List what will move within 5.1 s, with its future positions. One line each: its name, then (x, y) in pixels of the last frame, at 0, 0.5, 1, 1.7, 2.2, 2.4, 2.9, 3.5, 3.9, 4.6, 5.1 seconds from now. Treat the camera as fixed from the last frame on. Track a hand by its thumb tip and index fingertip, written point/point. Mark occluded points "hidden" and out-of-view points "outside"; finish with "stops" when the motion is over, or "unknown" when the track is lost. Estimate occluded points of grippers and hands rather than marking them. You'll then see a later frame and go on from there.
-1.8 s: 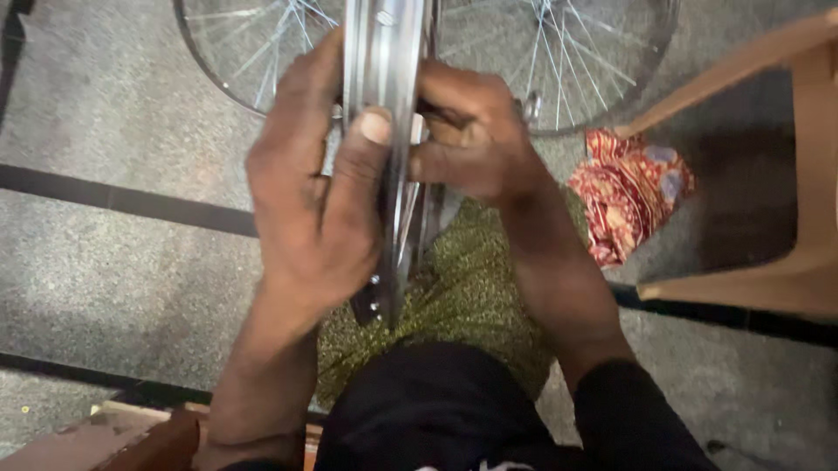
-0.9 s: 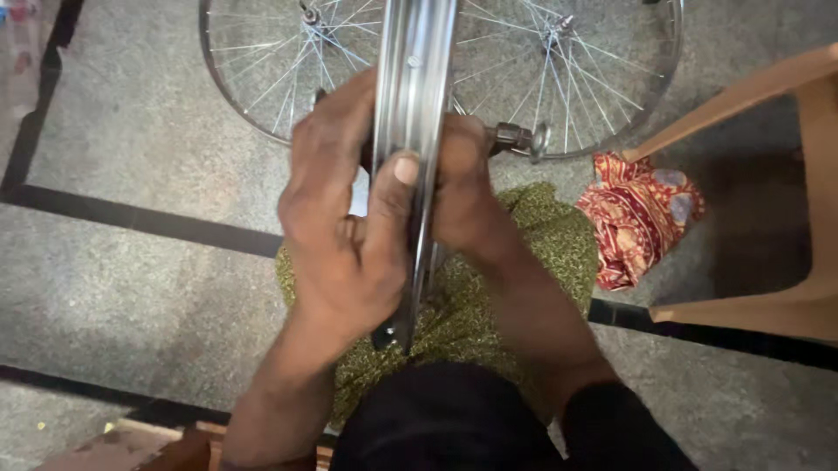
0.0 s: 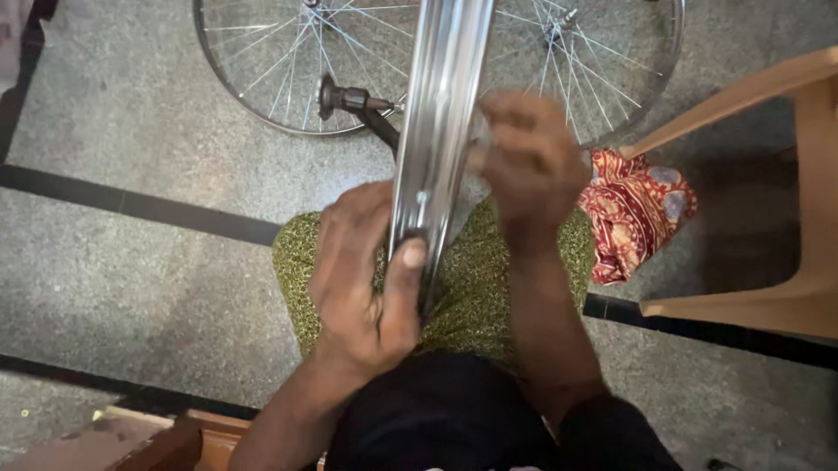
chrome bicycle wheel: (439, 137) (450, 138) (457, 135) (462, 119) (448, 128) (443, 127) (445, 131) (431, 157) (404, 179) (401, 183) (407, 185)
small round metal spoke wrench: hidden hidden hidden hidden hidden hidden hidden (519, 188) (472, 244) (450, 240) (450, 241)
left hand: (409, 248)/(408, 199) (412, 180)/(421, 144) (421, 179)/(438, 139) (439, 223)/(423, 157) (427, 204)/(418, 149) (428, 211)/(414, 155) (425, 215)/(415, 150) (436, 92)/(412, 47) (374, 281)/(381, 288) (394, 330)/(390, 311) (392, 327)/(390, 313)
right hand: (474, 149)/(483, 145) (447, 202)/(421, 182) (425, 203)/(437, 191) (420, 262)/(413, 220) (421, 245)/(438, 222) (405, 224)/(419, 195) (392, 229)/(423, 217) (523, 206)/(527, 201) (473, 242)/(472, 230) (430, 248)/(436, 243) (434, 246)/(436, 243)

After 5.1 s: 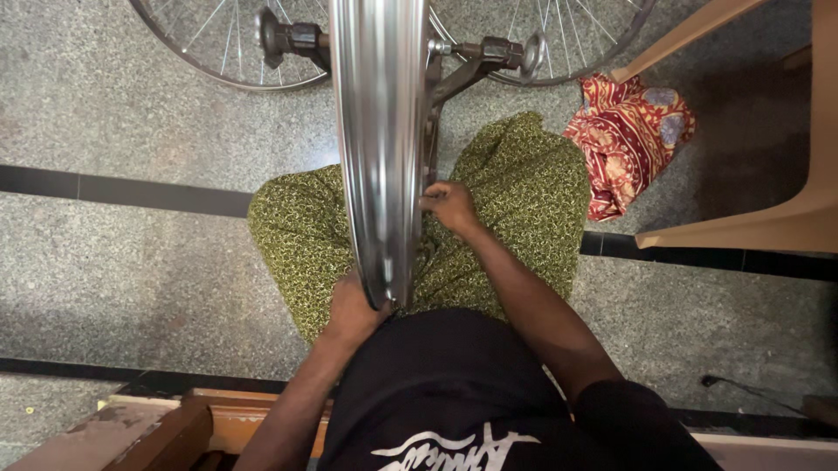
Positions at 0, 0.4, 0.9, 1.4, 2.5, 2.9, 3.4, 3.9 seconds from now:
chrome bicycle wheel: (384, 137) (388, 139) (394, 138) (395, 139) (377, 137) (368, 142) (348, 142) (354, 149)
small round metal spoke wrench: (437, 195) (437, 196) (438, 194) (437, 196) (437, 193) (436, 191) (406, 202) (412, 214)
left hand: (384, 292)/(381, 278) (384, 296)/(382, 270) (379, 292)/(379, 269) (382, 295)/(379, 265) (395, 299)/(374, 288) (384, 286)/(386, 281) (373, 237)/(380, 235) (398, 240)/(410, 219)
right hand: (421, 202)/(423, 198) (423, 201)/(423, 197) (428, 201)/(425, 200) (426, 201)/(424, 199) (416, 202)/(423, 197) (415, 201)/(423, 194) (409, 201)/(407, 189) (398, 227)/(396, 227)

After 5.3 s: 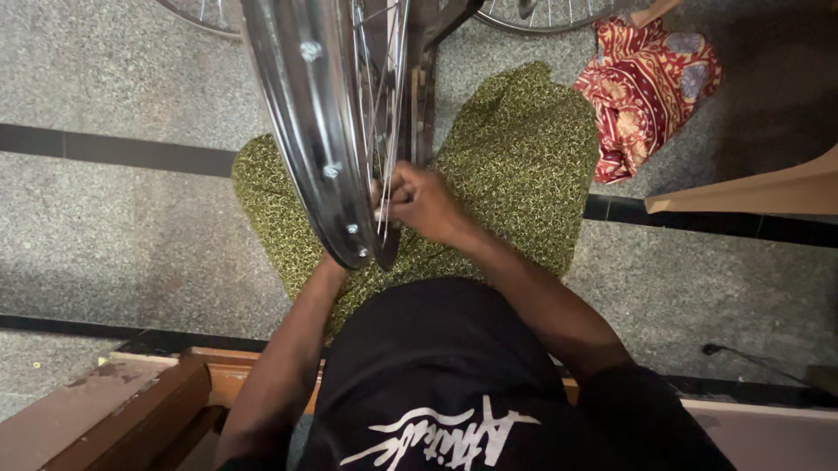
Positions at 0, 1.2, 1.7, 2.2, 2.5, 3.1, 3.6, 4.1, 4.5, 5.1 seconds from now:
chrome bicycle wheel: (334, 118) (343, 122) (343, 120) (343, 112) (336, 110) (334, 120) (349, 119) (347, 120) (349, 117) (363, 108)
small round metal spoke wrench: (381, 194) (398, 187) (404, 180) (404, 193) (414, 183) (402, 182) (403, 182) (409, 174) (406, 177) hidden
left hand: (381, 205)/(390, 195) (396, 217)/(399, 199) (403, 205)/(407, 197) (383, 229)/(404, 208) (391, 170)/(397, 167) (381, 196)/(395, 189) (386, 212)/(388, 193) (381, 186)/(394, 188) (387, 222)/(396, 208) (371, 240)/(396, 214)
right hand: (380, 203)/(385, 195) (397, 183)/(395, 184) (402, 175)/(396, 171) (402, 194)/(396, 194) (407, 195)/(401, 177) (403, 181)/(396, 167) (395, 183)/(393, 172) (404, 168)/(401, 162) (395, 173)/(394, 177) (396, 193)/(386, 191)

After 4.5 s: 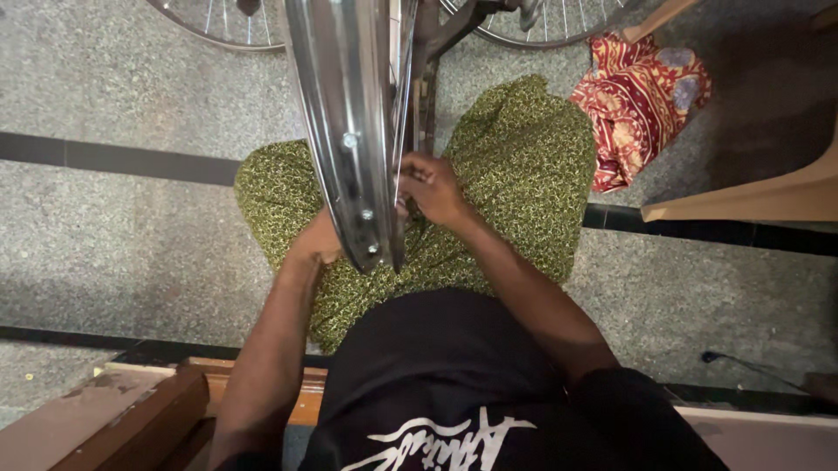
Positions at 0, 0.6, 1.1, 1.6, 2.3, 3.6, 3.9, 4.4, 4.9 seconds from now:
chrome bicycle wheel: (352, 120) (369, 111) (375, 108) (387, 105) (370, 103) hidden (386, 121) stops
left hand: (389, 224)/(397, 209) (376, 239)/(400, 215) (393, 191)/(402, 200) (393, 197)/(400, 205) (393, 203)/(397, 208) unknown
right hand: (395, 177)/(394, 180) (397, 195)/(387, 194) (405, 169)/(394, 162) (405, 176)/(396, 176) (403, 226)/(399, 202) (418, 171)/(421, 168) (429, 170)/(426, 173) stops

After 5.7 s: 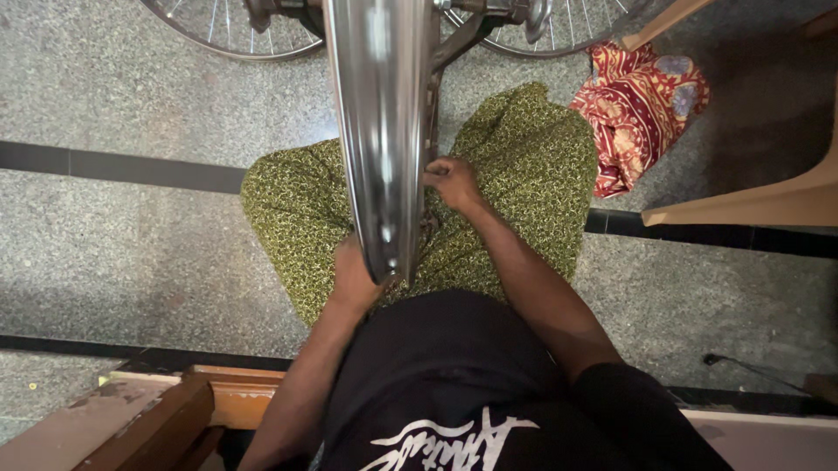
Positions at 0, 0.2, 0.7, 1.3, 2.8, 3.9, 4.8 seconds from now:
left hand: (402, 247)/(395, 237) (395, 267)/(399, 258) (360, 261)/(350, 223) (335, 133)/(325, 10) (292, 292)/(339, 236) (382, 273)/(379, 261) (389, 307)/(363, 280)

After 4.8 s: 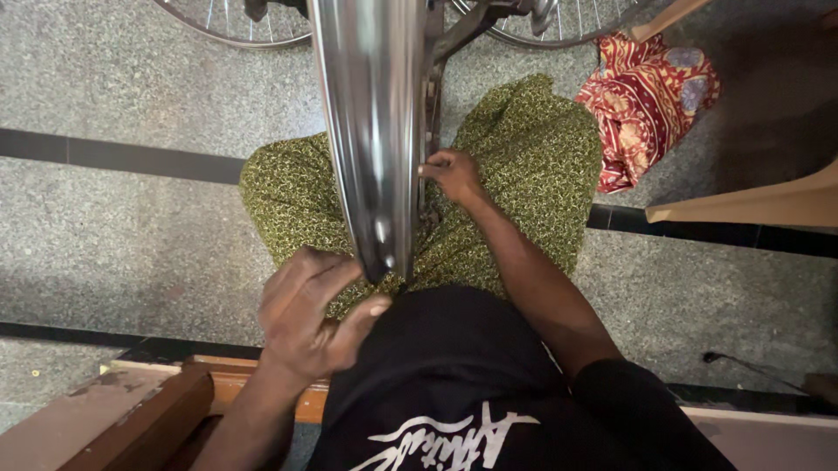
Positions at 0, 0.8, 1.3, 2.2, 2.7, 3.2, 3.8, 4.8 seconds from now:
chrome bicycle wheel: (372, 126) (366, 124) (360, 117) (353, 112) (363, 116) (350, 104) (348, 114) (370, 114)
small round metal spoke wrench: hidden hidden (408, 194) (408, 185) (427, 211) (417, 189) (428, 171) (421, 176)
left hand: (387, 300)/(361, 271) (390, 266)/(388, 253) (400, 211)/(407, 192) (401, 207)/(414, 205) (412, 217)/(414, 219) (398, 182)/(408, 180) (408, 153)/(419, 146) (399, 181)/(408, 183)
right hand: (420, 171)/(426, 170) (417, 168)/(425, 167) (410, 188)/(402, 176) (408, 178)/(406, 180) (413, 217)/(410, 210) (410, 202)/(402, 188) (432, 175)/(423, 150) (410, 179)/(407, 173)

